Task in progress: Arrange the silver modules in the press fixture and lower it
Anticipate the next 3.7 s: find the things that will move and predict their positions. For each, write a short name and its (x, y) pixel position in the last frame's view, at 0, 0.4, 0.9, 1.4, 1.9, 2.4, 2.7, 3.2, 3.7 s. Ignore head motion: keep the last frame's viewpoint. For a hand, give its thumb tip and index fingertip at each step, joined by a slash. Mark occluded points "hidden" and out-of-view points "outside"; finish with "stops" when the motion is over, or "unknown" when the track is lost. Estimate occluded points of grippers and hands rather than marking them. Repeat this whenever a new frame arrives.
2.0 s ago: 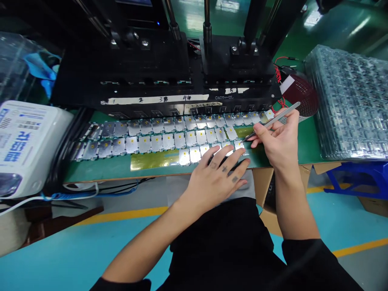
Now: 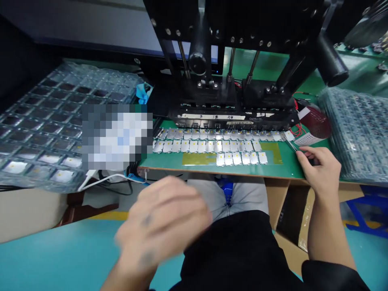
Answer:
black press fixture lever: (198, 50) (198, 50) (198, 50) (198, 50) (203, 56) outside outside stops
small silver module: hidden hidden hidden hidden hidden hidden (234, 93) (209, 100) (186, 107)
small silver module: hidden hidden hidden hidden hidden hidden (184, 93) (135, 86) (102, 81)
left hand: (190, 223)/(215, 218) (222, 172)/(227, 164) (225, 173)/(229, 164) (203, 115)/(162, 33) (232, 34)/(215, 42) outside (161, 73)/(168, 77) (174, 93)/(180, 80) (109, 83)/(104, 77)
right hand: (298, 155)/(299, 150) (265, 165)/(262, 160) (265, 167)/(262, 160) (307, 135)/outside (304, 82)/(308, 65) (311, 88)/(313, 69) (244, 114)/(236, 105) (231, 99)/(230, 97) (191, 105)/(190, 103)

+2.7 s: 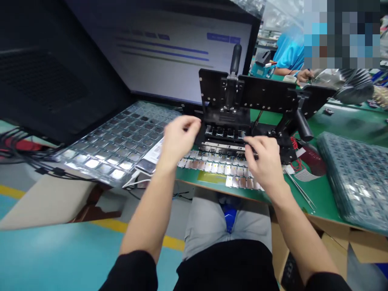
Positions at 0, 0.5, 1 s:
small silver module: (242, 134) (225, 137) (209, 139)
small silver module: (209, 130) (177, 121) (156, 114)
left hand: (199, 119)/(202, 120) (202, 128)/(207, 120) (160, 116)/(158, 112)
right hand: (248, 149)/(243, 142) (241, 135)/(240, 133) (212, 139)/(212, 137)

